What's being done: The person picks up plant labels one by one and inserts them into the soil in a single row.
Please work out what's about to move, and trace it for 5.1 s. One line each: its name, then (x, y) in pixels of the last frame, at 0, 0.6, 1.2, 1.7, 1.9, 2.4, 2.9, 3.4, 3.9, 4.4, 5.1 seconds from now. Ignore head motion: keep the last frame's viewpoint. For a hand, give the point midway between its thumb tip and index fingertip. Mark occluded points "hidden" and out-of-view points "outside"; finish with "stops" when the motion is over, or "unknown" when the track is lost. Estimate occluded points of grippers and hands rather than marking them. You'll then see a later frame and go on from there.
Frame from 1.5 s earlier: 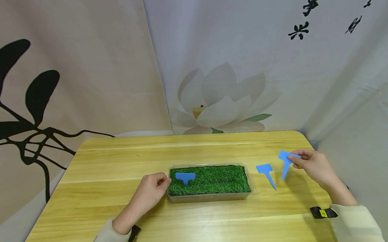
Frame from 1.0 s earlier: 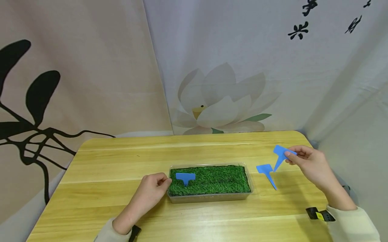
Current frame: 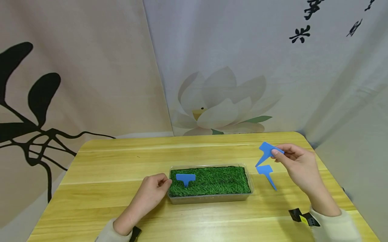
blue T-shaped plant label: (268, 152) (256, 156) (242, 160) (234, 164) (231, 165) (223, 167) (220, 170) (218, 172) (217, 174) (214, 176) (213, 176)
right hand: (270, 151) (259, 154) (246, 157) (236, 161) (232, 163) (225, 165) (221, 169) (218, 170) (216, 172) (213, 174) (211, 175)

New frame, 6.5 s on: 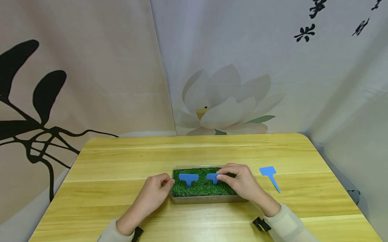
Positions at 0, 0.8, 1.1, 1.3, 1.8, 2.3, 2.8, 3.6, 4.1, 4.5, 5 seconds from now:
right hand: (213, 176) (212, 177) (211, 176) (212, 175) (226, 163) (244, 150) (253, 149) (258, 166) (262, 172) stops

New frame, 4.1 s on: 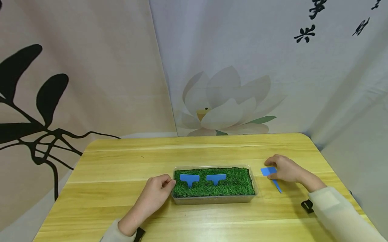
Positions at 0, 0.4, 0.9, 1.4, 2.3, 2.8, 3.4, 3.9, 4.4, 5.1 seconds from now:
blue T-shaped plant label: (271, 175) (272, 176) (271, 175) (273, 172) (272, 164) (269, 161) (261, 162) hidden hidden hidden
right hand: (263, 172) (263, 173) (264, 173) (263, 167) (269, 160) (269, 155) (264, 152) (260, 155) (254, 161) (249, 165)

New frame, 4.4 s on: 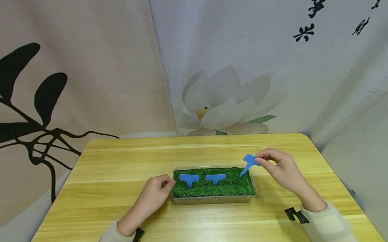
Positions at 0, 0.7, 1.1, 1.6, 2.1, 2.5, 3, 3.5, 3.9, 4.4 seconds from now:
blue T-shaped plant label: (251, 163) (246, 167) (245, 170) (243, 172) (241, 174) (240, 176) stops
right hand: (254, 160) (249, 165) (247, 168) (244, 171) (243, 172) (240, 174) (238, 176) stops

